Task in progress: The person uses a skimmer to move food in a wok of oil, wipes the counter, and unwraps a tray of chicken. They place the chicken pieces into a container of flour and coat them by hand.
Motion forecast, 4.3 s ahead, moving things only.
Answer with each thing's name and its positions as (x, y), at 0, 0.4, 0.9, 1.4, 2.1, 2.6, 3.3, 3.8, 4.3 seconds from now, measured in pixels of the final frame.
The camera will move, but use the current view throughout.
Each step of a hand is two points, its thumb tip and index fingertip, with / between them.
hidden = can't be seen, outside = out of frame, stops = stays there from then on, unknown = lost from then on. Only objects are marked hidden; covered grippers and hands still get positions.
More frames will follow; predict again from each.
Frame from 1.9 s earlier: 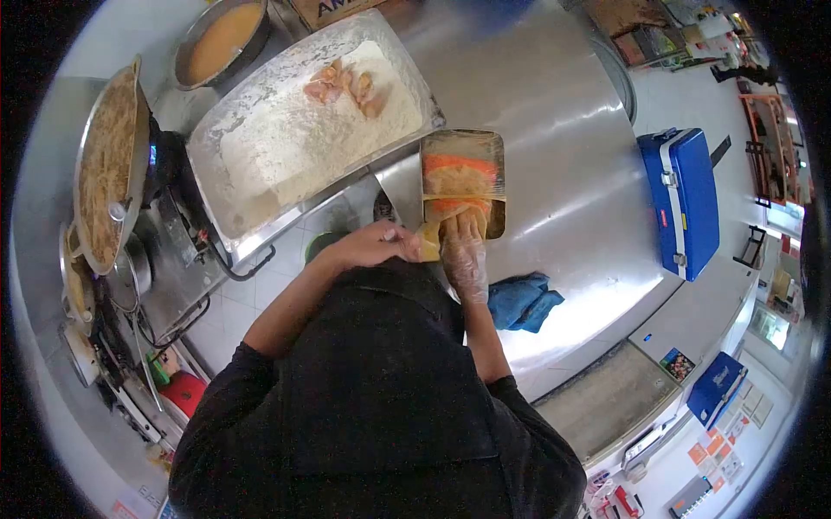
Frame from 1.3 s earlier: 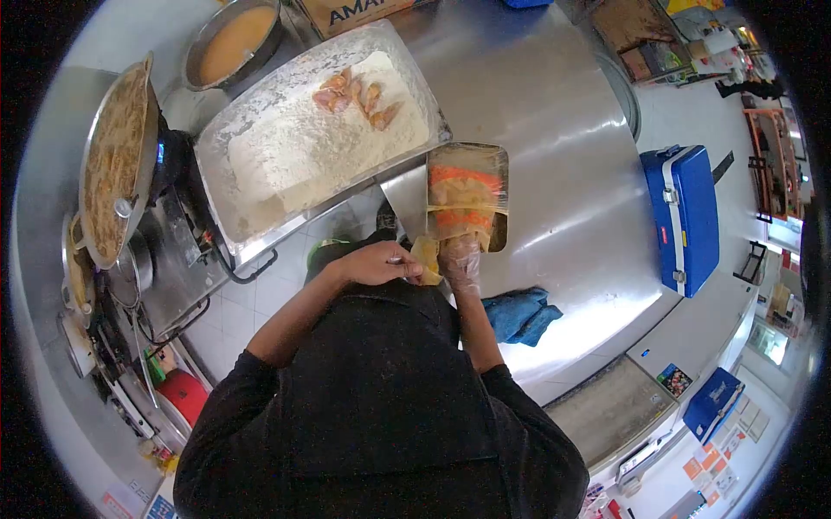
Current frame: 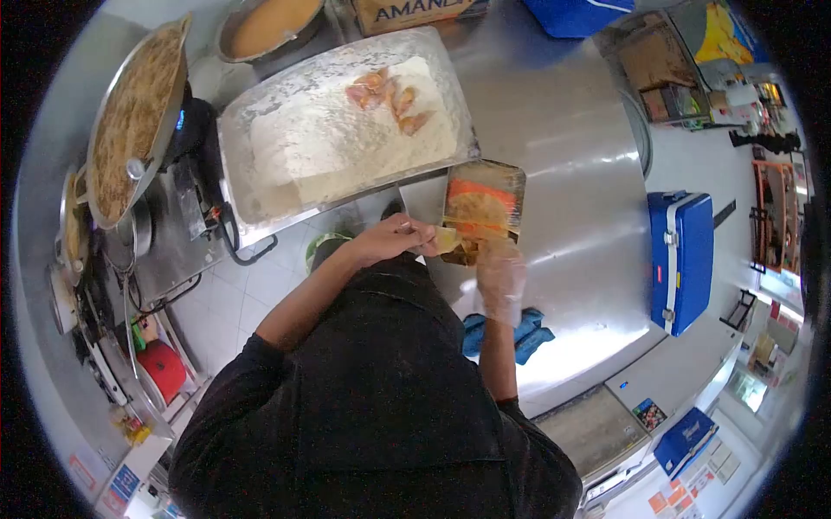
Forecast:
orange-printed plastic chicken bag: (479, 214) (461, 213) (479, 218) (484, 224) (477, 218) (473, 216) (462, 218) (482, 219) (478, 218)
raw chicken piece: (495, 250) (444, 113) (407, 93) stops
yellowish raw chicken piece: hidden hidden hidden (488, 273) (485, 254) (481, 261) (387, 136) stops
right hand: (492, 250)/(498, 250) (477, 162)/(479, 154) (468, 249)/(471, 246) (491, 265)/(490, 257) (479, 248)/(483, 237) (482, 258)/(477, 249) (468, 203)/(474, 176) (477, 249)/(478, 248) (471, 253)/(472, 251)

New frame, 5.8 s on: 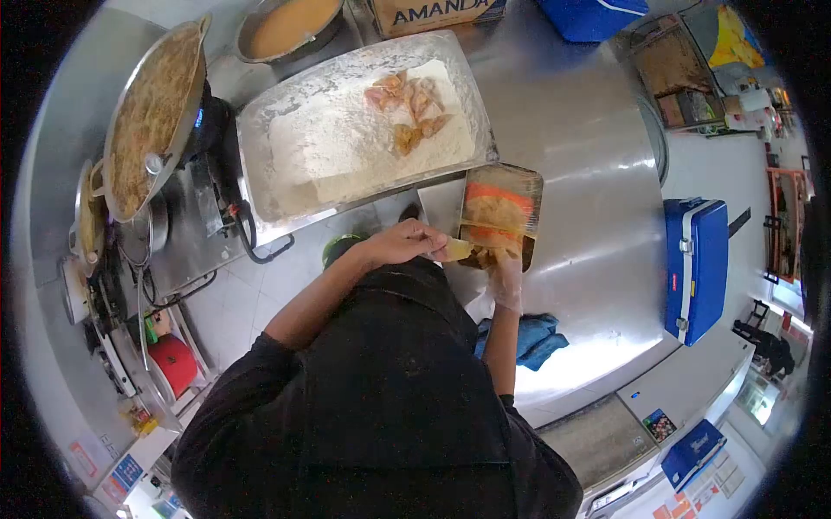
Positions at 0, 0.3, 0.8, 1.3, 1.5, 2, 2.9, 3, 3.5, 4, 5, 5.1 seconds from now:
orange-printed plastic chicken bag: (495, 219) (496, 218) (497, 218) (496, 217) (493, 213) (456, 224) (455, 221) (455, 221) (471, 208) (493, 220) (497, 224) (497, 225)
handful of raw chicken pieces: hidden hidden hidden (498, 255) (498, 253) (430, 117) (439, 122) (436, 120) (421, 131) stops
left hand: (443, 241)/(445, 255) (447, 238)/(447, 254) (451, 236)/(452, 251) (447, 234)/(449, 250) (442, 233)/(445, 248) (427, 238)/(431, 253) (424, 237)/(430, 255) (423, 238)/(429, 255) (426, 230)/(431, 247) (447, 257)/(447, 267) (446, 264)/(444, 273) (452, 271)/(448, 278)
right hand: (488, 246)/(490, 238) (482, 249)/(482, 239) (495, 247)/(494, 243) (491, 247)/(489, 240) (499, 245)/(499, 243) (402, 99)/(403, 103) (411, 107)/(413, 106) (407, 107)/(406, 107) (486, 267)/(479, 262) (485, 251)/(488, 253) (489, 257)/(491, 254) (478, 256)/(484, 251)

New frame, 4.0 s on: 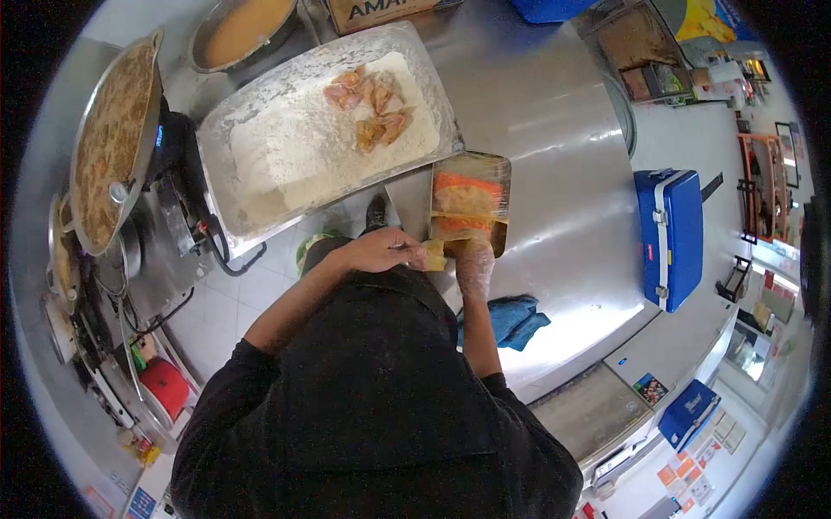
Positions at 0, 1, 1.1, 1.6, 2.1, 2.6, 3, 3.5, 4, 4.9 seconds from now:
left hand: (421, 254)/(423, 263) (421, 261)/(420, 269) (428, 267)/(425, 273) (420, 269)/(417, 277) (418, 269)/(415, 277) (411, 262)/(412, 272) (411, 263)/(411, 272) (411, 252)/(415, 264) (411, 248)/(415, 259) (422, 282)/(419, 286)
right hand: (458, 241)/(462, 242) (463, 247)/(465, 243) (452, 246)/(457, 241) (444, 223)/(461, 200) (444, 227)/(454, 200) (445, 226)/(462, 202) (441, 216)/(460, 194) (459, 229)/(466, 211) (461, 232)/(465, 220) (469, 210)/(458, 197)

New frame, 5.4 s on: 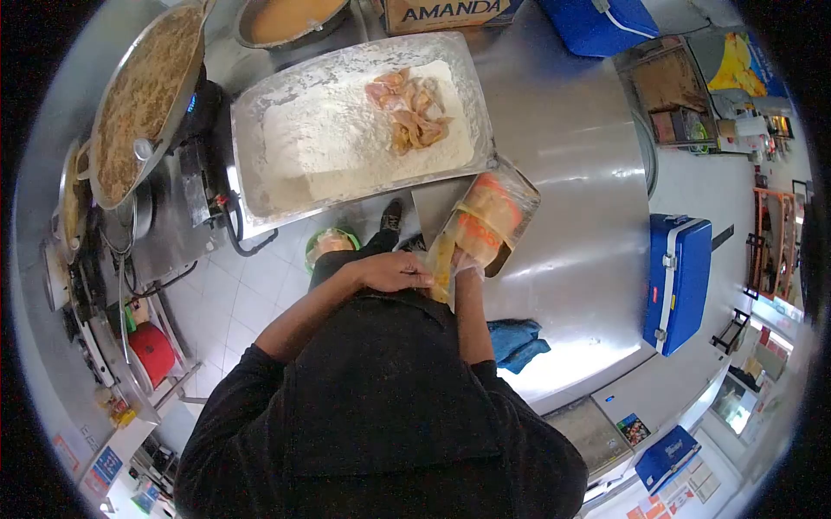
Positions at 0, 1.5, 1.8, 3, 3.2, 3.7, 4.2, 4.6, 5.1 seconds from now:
orange-printed plastic chicken bag: (483, 223) (484, 209) (494, 214) (494, 224) (496, 214) (498, 220) (477, 239) stops
small steel tray: (492, 215) (496, 196) (501, 206) (494, 220) stops
left hand: (431, 281)/(426, 286) (433, 271)/(428, 273) (439, 255)/(433, 264) (450, 252)/(448, 250) (517, 243)/(510, 244) (543, 265)/(534, 264) (334, 237)/(341, 240) (225, 203)/(214, 199) (232, 204)/(235, 206)
right hand: (462, 219)/(480, 204) (471, 200)/(489, 186) (480, 204)/(493, 191) (529, 232)/(530, 234) (550, 280)/(547, 275) (569, 284)/(569, 278) (420, 187)/(425, 174) (296, 164)/(297, 159) (399, 95)/(404, 87)

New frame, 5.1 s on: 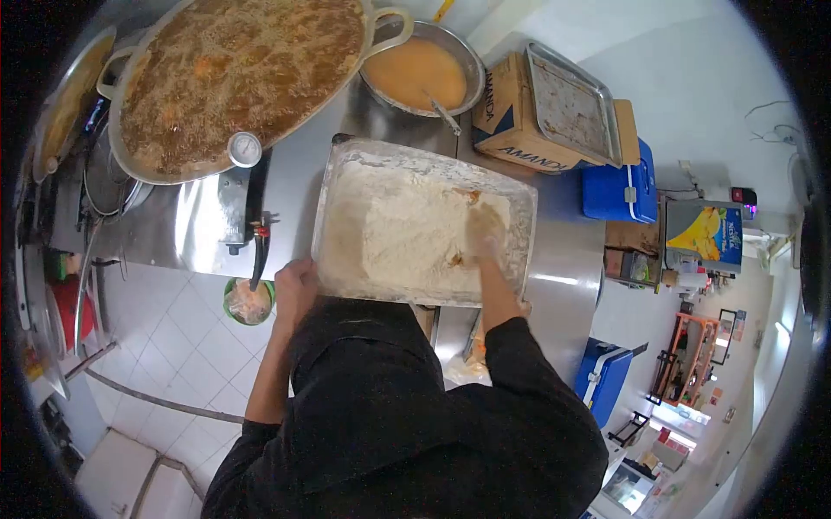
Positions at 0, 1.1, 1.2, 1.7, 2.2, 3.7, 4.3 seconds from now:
right hand: (471, 218)/(477, 212) (455, 246)/(455, 239) (468, 227)/(469, 223) (394, 266)/(393, 236) (449, 263)/(473, 234) (458, 275)/(472, 241) (461, 230)/(474, 213)

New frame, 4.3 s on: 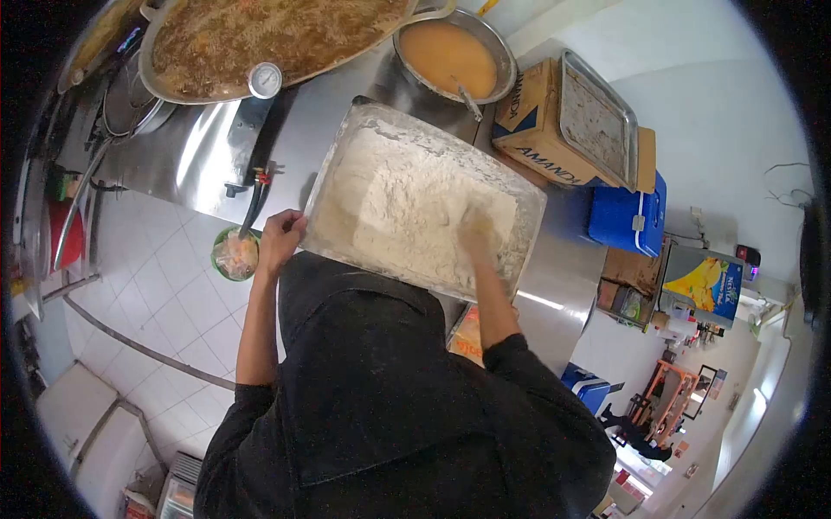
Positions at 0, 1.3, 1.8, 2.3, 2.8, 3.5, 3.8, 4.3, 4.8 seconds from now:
large rectangular flour container: (423, 204) (420, 208) (421, 205) (420, 202) (419, 202) (424, 200) (437, 187) stops
flour-coated chicken pieces: hidden hidden hidden hidden hidden hidden hidden (458, 187) (495, 191)
left hand: (303, 221)/(304, 223) (303, 220)/(304, 220) (304, 219)/(305, 220) (302, 219)/(303, 221) (303, 220)/(304, 222) (306, 212)/(307, 214) (318, 188)/(320, 192) (332, 211)/(346, 214) (344, 189)/(357, 198)
right hand: (463, 221)/(479, 206) (484, 231)/(498, 216) (449, 221)/(476, 199) (452, 217)/(464, 194) (430, 224)/(445, 193) (450, 201)/(452, 181) (462, 193)/(468, 174) (458, 198)/(460, 174) (482, 192)/(487, 178)

